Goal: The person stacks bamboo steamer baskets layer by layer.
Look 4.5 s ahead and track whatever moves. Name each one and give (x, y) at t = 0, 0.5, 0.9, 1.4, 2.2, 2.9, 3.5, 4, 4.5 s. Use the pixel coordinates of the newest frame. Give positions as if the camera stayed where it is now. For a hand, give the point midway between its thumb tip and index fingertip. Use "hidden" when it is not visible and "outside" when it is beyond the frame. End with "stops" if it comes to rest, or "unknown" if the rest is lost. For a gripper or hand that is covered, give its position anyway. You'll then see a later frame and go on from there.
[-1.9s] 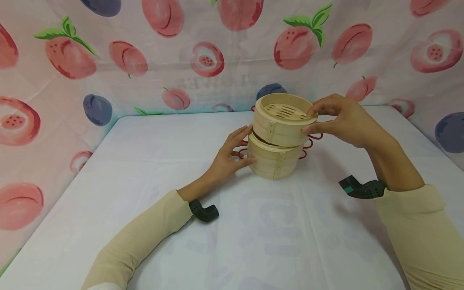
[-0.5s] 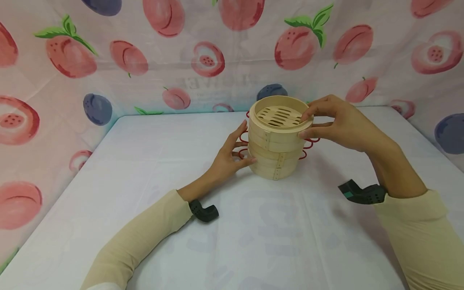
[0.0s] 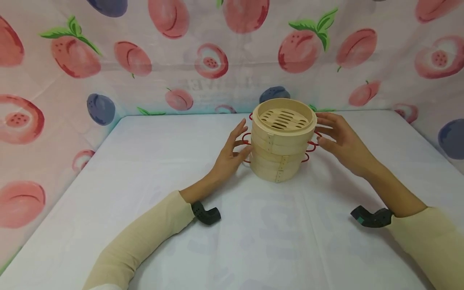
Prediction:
left hand: (249, 133) (252, 136) (254, 140) (256, 141) unknown

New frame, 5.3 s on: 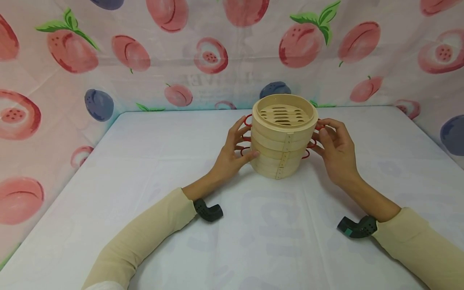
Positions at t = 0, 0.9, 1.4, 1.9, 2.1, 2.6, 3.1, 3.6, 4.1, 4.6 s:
right hand: (319, 126) (319, 126) (319, 126) (322, 123) (329, 118) (319, 121) (312, 124) (311, 130) (314, 132) (317, 126)

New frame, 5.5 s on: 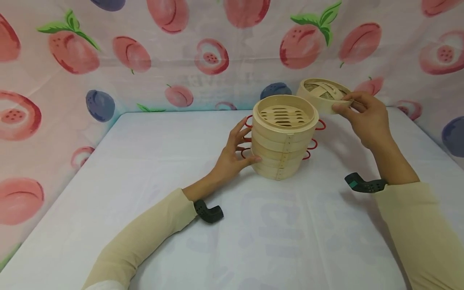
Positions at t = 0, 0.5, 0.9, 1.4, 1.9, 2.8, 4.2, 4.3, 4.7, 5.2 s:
woven bamboo steamer lid: (323, 96) (327, 90) (329, 86) (320, 85) (311, 90) (301, 95) (289, 106) stops
right hand: (336, 102) (342, 95) (345, 92) (340, 92) (331, 98) (321, 102) (314, 112) stops

